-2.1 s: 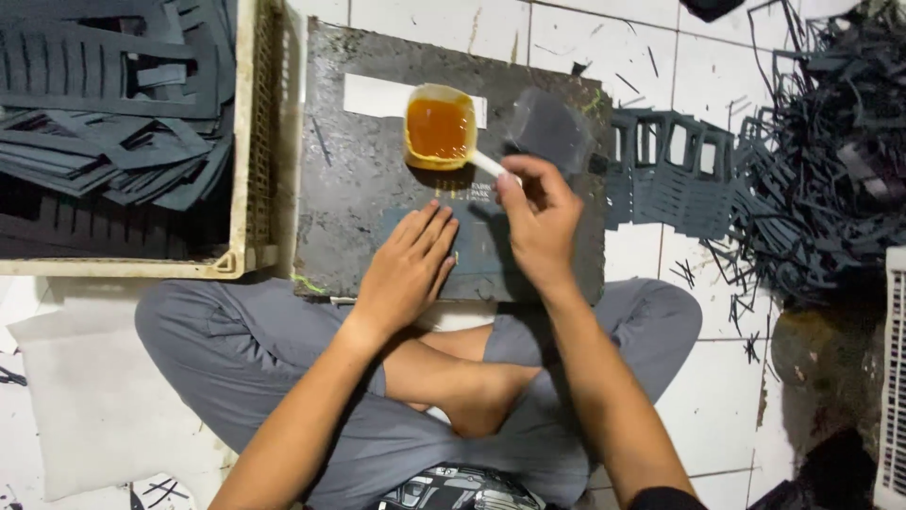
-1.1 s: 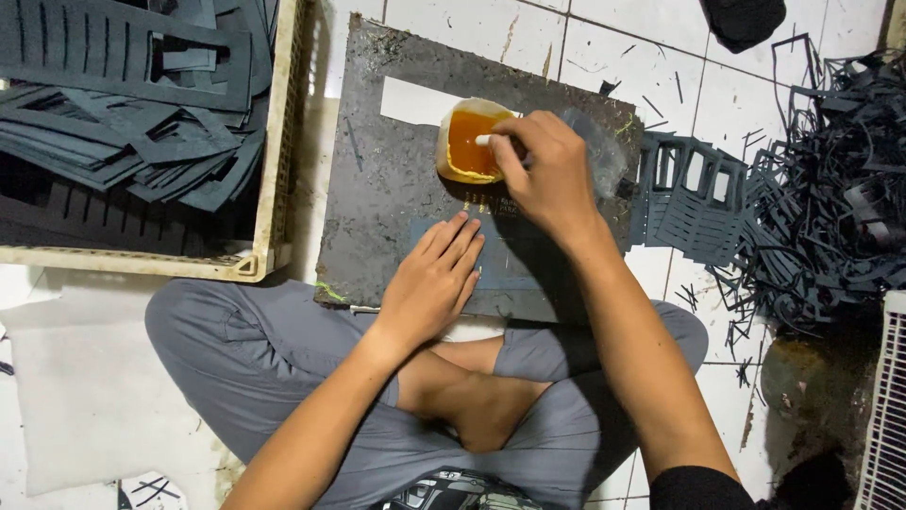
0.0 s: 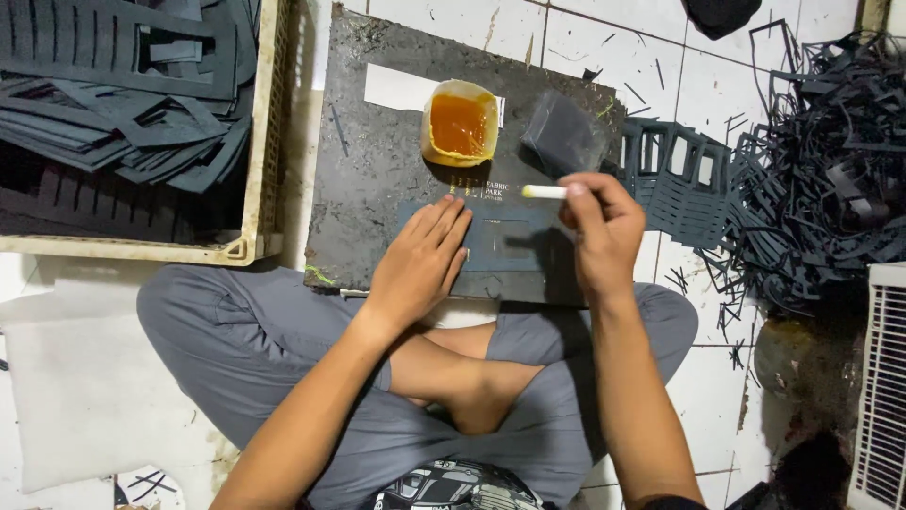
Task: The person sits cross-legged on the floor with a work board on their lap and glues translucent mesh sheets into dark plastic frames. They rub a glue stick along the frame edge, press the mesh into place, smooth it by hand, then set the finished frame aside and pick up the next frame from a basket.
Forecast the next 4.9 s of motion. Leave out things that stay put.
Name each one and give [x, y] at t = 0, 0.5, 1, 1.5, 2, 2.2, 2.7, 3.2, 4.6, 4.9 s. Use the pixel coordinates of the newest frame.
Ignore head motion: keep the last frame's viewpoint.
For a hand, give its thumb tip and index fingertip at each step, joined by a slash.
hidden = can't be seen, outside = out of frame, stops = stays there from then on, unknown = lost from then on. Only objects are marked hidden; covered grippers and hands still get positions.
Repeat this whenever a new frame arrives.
white glue applicator stick: [546, 191] [498, 224] [493, 222] [492, 250] [504, 262] [493, 266] [538, 264] [513, 264] [466, 113] [485, 123]
right hand: [574, 188]/[562, 188] [513, 229]/[512, 221] [508, 223]/[506, 220] [506, 249]/[502, 249] [515, 270]/[515, 264] [501, 273]/[500, 268] [541, 275]/[540, 271] [515, 276]/[516, 270] [475, 110]/[479, 106] [507, 108]/[502, 110]

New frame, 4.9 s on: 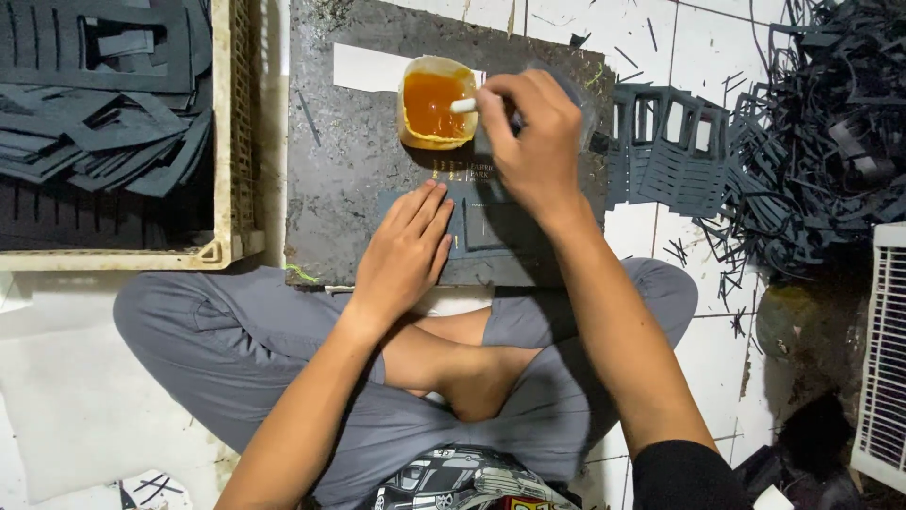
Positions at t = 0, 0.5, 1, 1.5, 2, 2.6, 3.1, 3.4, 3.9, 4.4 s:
white glue applicator stick: [466, 105] [490, 163] [544, 200] [540, 202] [538, 228] [559, 221] [477, 205] [507, 203] [490, 205] [529, 202]
right hand: [487, 88]/[483, 90] [506, 150]/[504, 157] [562, 200]/[557, 197] [555, 202]/[551, 199] [553, 226]/[548, 225] [579, 226]/[574, 220] [483, 213]/[487, 206] [512, 211]/[514, 208] [494, 215]/[496, 212] [533, 215]/[538, 212]

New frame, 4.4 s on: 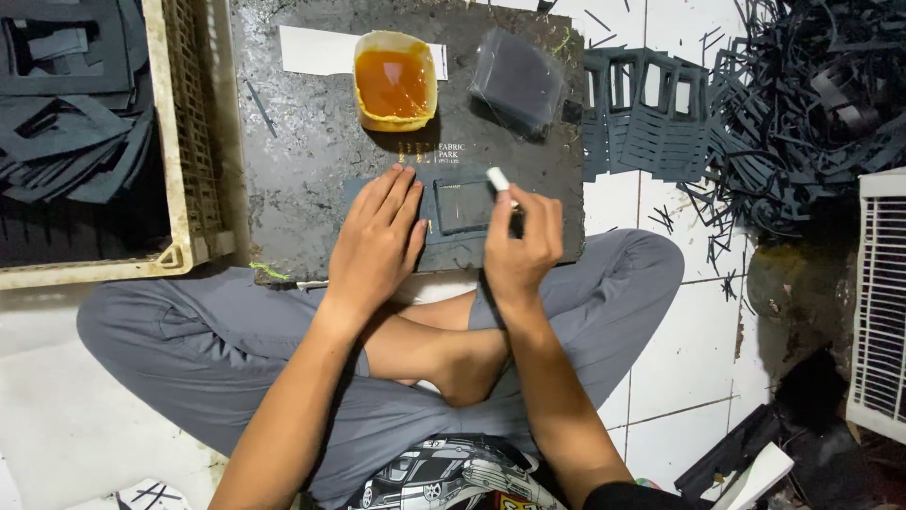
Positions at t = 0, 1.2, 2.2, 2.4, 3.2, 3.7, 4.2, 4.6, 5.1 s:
white glue applicator stick: [498, 180] [510, 183] [480, 184] [503, 180] [566, 188] [567, 193] [568, 198] stops
clear plastic sheet: hidden hidden hidden hidden hidden hidden [507, 174] [490, 267] [483, 282]
left hand: [423, 218]/[421, 181] [423, 218]/[419, 182] [421, 219]/[418, 183] [422, 219]/[419, 183] [419, 217]/[424, 181] [426, 223]/[430, 190] [443, 243]/[452, 224] [484, 289]/[482, 272] [479, 291]/[484, 285]
right hand: [505, 194]/[509, 190] [519, 190]/[520, 187] [486, 191]/[487, 187] [508, 188]/[509, 186] [569, 206]/[580, 204] [523, 159]/[539, 135] [509, 192]/[507, 180] [483, 295]/[492, 271] [509, 277]/[497, 277]

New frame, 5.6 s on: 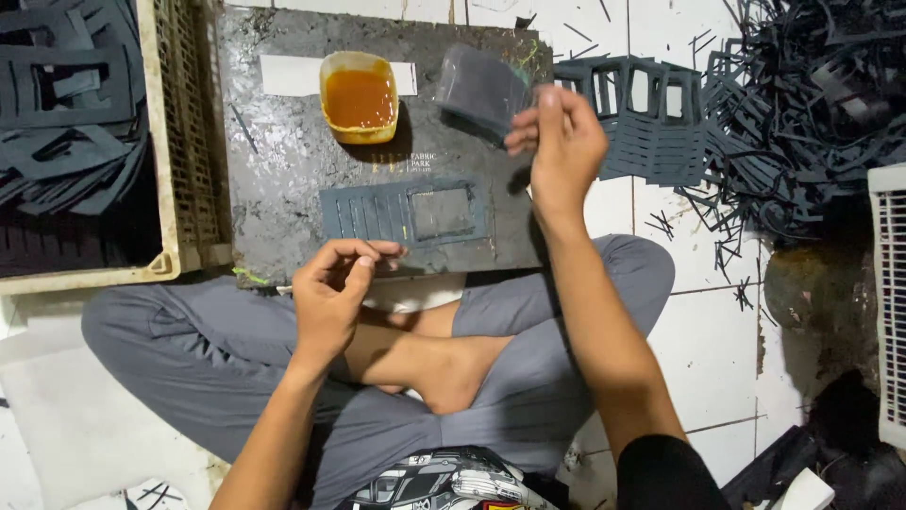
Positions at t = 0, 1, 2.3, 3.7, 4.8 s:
clear plastic sheet: [411, 254] [446, 228] [441, 220] [437, 218] [441, 211]
left hand: [372, 264]/[375, 259] [403, 243]/[405, 246] [405, 240]/[395, 253] [399, 227]/[391, 175] [394, 221]/[399, 190]
right hand: [547, 99]/[536, 92] [483, 225]/[482, 222] [477, 216]/[485, 227] [434, 233]/[429, 191] [425, 261]/[416, 226]

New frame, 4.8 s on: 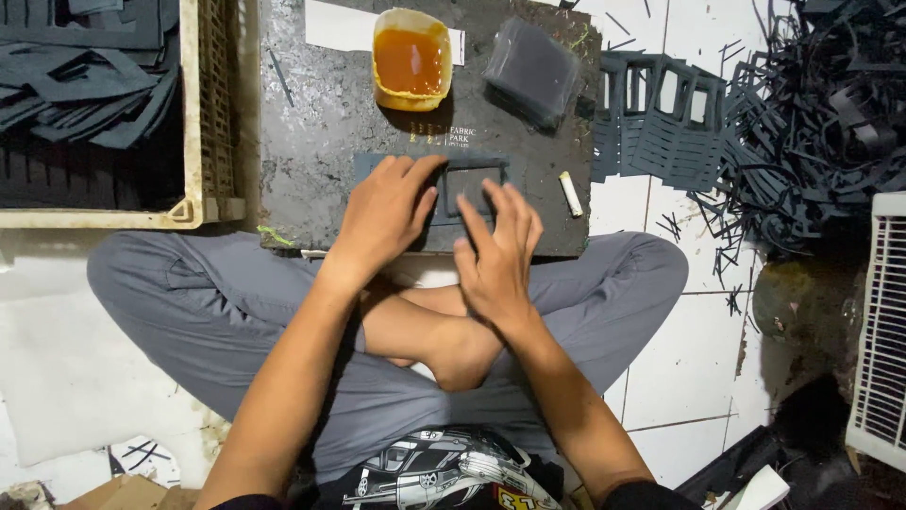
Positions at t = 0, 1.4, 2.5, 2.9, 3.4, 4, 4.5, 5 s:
left hand: [432, 193]/[441, 162] [448, 209]/[445, 161] [448, 211]/[446, 160] [447, 209]/[445, 158] [449, 209]/[442, 161] [446, 209]/[442, 161] [447, 211]/[442, 159] [439, 210]/[439, 160]
right hand: [459, 238]/[454, 200] [469, 240]/[456, 212] [498, 212]/[516, 177] [482, 204]/[510, 165] [488, 199]/[507, 163] [451, 194]/[456, 160] [503, 197]/[510, 161] [469, 232]/[469, 191]

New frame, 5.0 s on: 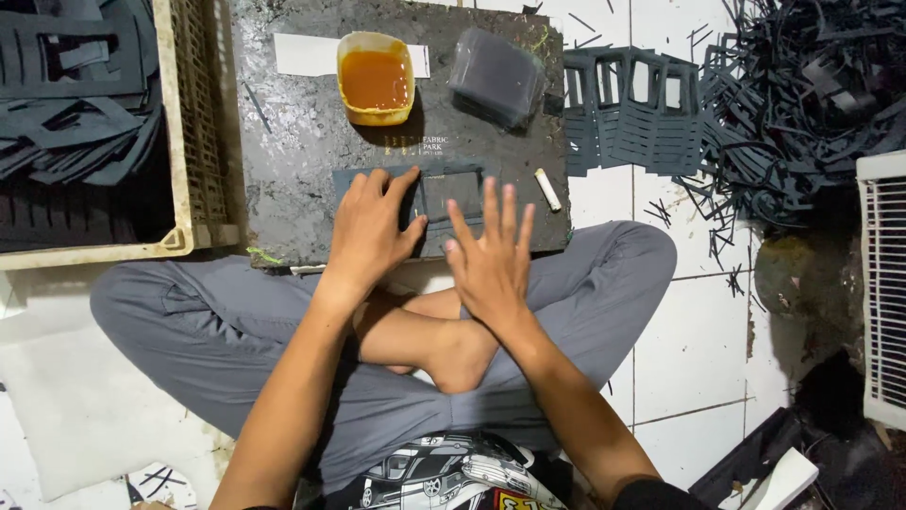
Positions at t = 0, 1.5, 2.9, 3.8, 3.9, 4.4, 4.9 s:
dark slotted frame with window: [418, 200] [418, 200] [458, 257] [466, 256] [472, 259] [694, 185] [688, 111]
clear plastic sheet: [452, 194] [452, 194] [483, 241] [468, 236] [474, 240] [703, 158] [684, 84]
left hand: [420, 222]/[415, 173] [421, 213]/[414, 174] [427, 270]/[423, 244] [431, 271]/[427, 264] [439, 275]/[432, 269] [418, 222]/[429, 220] [394, 226]/[395, 219]
right hand: [453, 240]/[448, 200] [481, 222]/[492, 189] [493, 263]/[480, 252] [491, 280]/[489, 254] [496, 278]/[494, 254] [711, 205]/[719, 188] [644, 136]/[663, 124]

